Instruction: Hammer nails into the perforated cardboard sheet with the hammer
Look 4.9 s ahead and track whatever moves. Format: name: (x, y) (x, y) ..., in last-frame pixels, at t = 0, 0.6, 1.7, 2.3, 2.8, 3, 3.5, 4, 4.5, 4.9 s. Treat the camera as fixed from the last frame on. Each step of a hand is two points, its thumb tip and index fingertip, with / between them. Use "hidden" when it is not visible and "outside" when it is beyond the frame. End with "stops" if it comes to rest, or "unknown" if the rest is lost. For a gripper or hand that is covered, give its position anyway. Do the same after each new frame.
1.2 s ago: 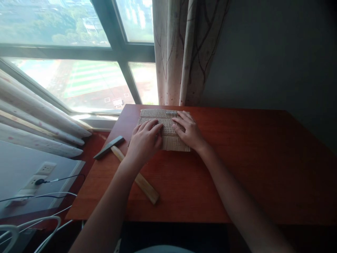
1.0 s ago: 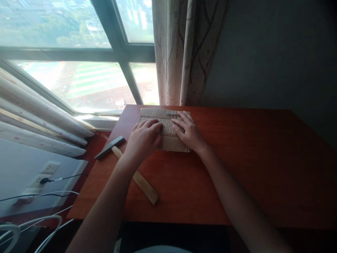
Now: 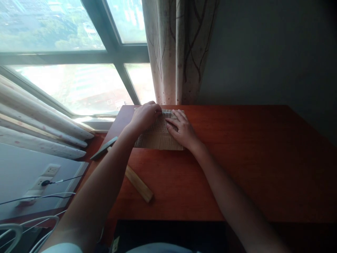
perforated cardboard sheet: (158, 129) (158, 128) (156, 129) (155, 128) (154, 127) (152, 126) stops
steel nail: (162, 113) (160, 110) hidden hidden (138, 155) (136, 159) stops
steel nail: hidden hidden hidden hidden hidden hidden hidden (158, 110) (149, 108) (140, 149)
left hand: (159, 113)/(160, 113) (159, 107)/(160, 108) (136, 158)/(138, 158) (140, 159)/(140, 159) (138, 155)/(138, 155) (133, 153)/(136, 151) (155, 115)/(158, 113) (157, 106)/(158, 108) (147, 108)/(147, 106) (139, 152)/(137, 149)

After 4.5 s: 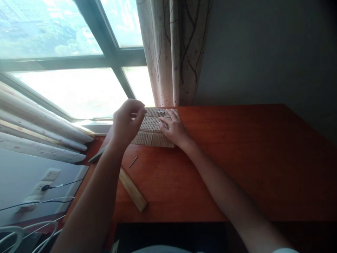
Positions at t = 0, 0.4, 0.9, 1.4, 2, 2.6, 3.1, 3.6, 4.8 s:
steel nail: (145, 111) (138, 152) (132, 158) stops
steel nail: hidden hidden hidden hidden hidden (157, 111) (147, 119) (129, 161) (130, 169)
left hand: (144, 111)/(145, 109) (138, 155)/(135, 151) (133, 158)/(132, 158) (133, 157)/(131, 156) (149, 124)/(150, 122) (154, 108)/(157, 109) (143, 117)/(142, 116) (132, 157)/(129, 157) (146, 133)/(145, 133)

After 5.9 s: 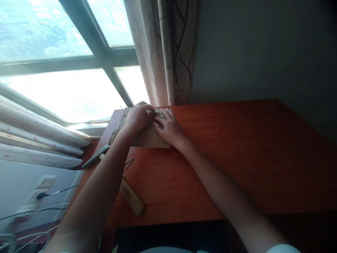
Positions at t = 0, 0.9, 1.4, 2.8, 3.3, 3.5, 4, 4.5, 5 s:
steel nail: (155, 112) (135, 149) (125, 161) stops
steel nail: hidden hidden hidden hidden (156, 113) (156, 113) (151, 110) (141, 114) (121, 161)
left hand: (152, 113)/(154, 113) (132, 148)/(132, 143) (128, 160)/(127, 160) (147, 118)/(149, 117) (153, 113)/(155, 113) (152, 112)/(155, 113) (149, 109)/(151, 110) (139, 112)/(139, 114) (121, 160)/(119, 159)

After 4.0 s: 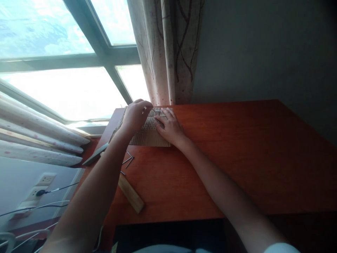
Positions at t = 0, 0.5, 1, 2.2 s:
steel nail: (153, 109) (142, 113) (122, 159) (137, 167)
left hand: (150, 108)/(153, 109) (141, 111)/(141, 112) (122, 158)/(119, 157) (119, 157)/(117, 157)

